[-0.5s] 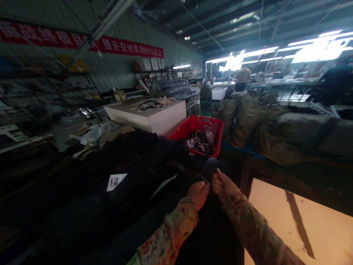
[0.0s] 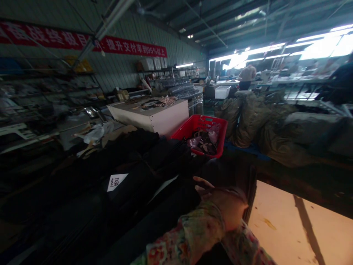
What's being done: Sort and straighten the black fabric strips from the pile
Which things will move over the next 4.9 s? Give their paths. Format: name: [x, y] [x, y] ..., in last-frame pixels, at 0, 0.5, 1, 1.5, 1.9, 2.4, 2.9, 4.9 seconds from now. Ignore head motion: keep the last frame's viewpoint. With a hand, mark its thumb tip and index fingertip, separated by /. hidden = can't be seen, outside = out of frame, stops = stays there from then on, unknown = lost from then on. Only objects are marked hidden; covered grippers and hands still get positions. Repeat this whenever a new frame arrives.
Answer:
thin dark fabric tie: hidden hidden hidden [208, 182] [209, 184] [203, 183] [200, 196] [217, 184]

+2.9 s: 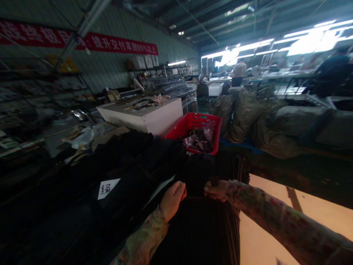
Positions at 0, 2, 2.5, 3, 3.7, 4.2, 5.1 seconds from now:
thin dark fabric tie: [196, 197] [213, 183] [210, 181] [202, 195] [211, 186] [213, 187] [221, 194]
left hand: [186, 182]/[185, 194] [210, 184]/[210, 186] [208, 186]/[205, 189] [196, 195]/[195, 198] [207, 188]/[212, 189] [212, 186]/[214, 186] [200, 175]/[204, 183]

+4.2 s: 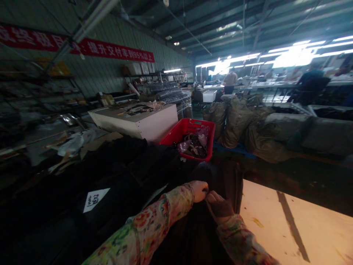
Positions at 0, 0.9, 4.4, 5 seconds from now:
thin dark fabric tie: [207, 194] [215, 201] hidden [199, 195]
left hand: [206, 193]/[208, 193] [194, 183]/[198, 191] [222, 186]/[217, 197] [194, 198]/[197, 198]
right hand: [208, 197]/[207, 200] [236, 184]/[229, 199] [188, 180]/[190, 191] [198, 197]/[197, 196]

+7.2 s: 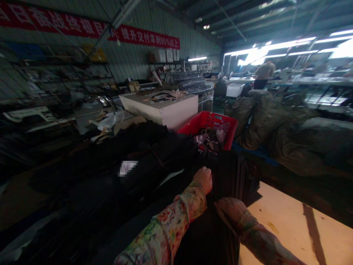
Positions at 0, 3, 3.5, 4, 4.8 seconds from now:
thin dark fabric tie: [215, 199] [200, 220] stops
thin dark fabric tie: hidden [132, 186] [170, 228] [164, 223] [168, 236]
left hand: [212, 178]/[213, 179] [133, 193]/[131, 201] [163, 232]/[159, 245] [162, 226]/[161, 233] [163, 237]/[163, 242]

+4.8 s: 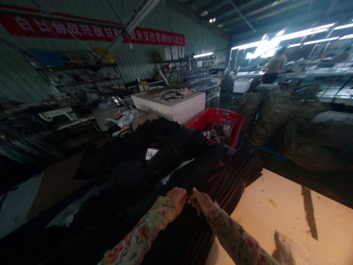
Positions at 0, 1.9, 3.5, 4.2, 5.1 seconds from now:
bundle of black fabric strips: [196, 215] [221, 201] [224, 183] stops
thin dark fabric tie: [189, 195] hidden [227, 162] [220, 153] [213, 145]
left hand: [185, 197]/[185, 201] [216, 176]/[215, 166] unknown
right hand: [193, 186]/[190, 202] [225, 171]/[227, 178] [228, 158]/[228, 162] [227, 147]/[224, 146] [219, 133]/[217, 132]

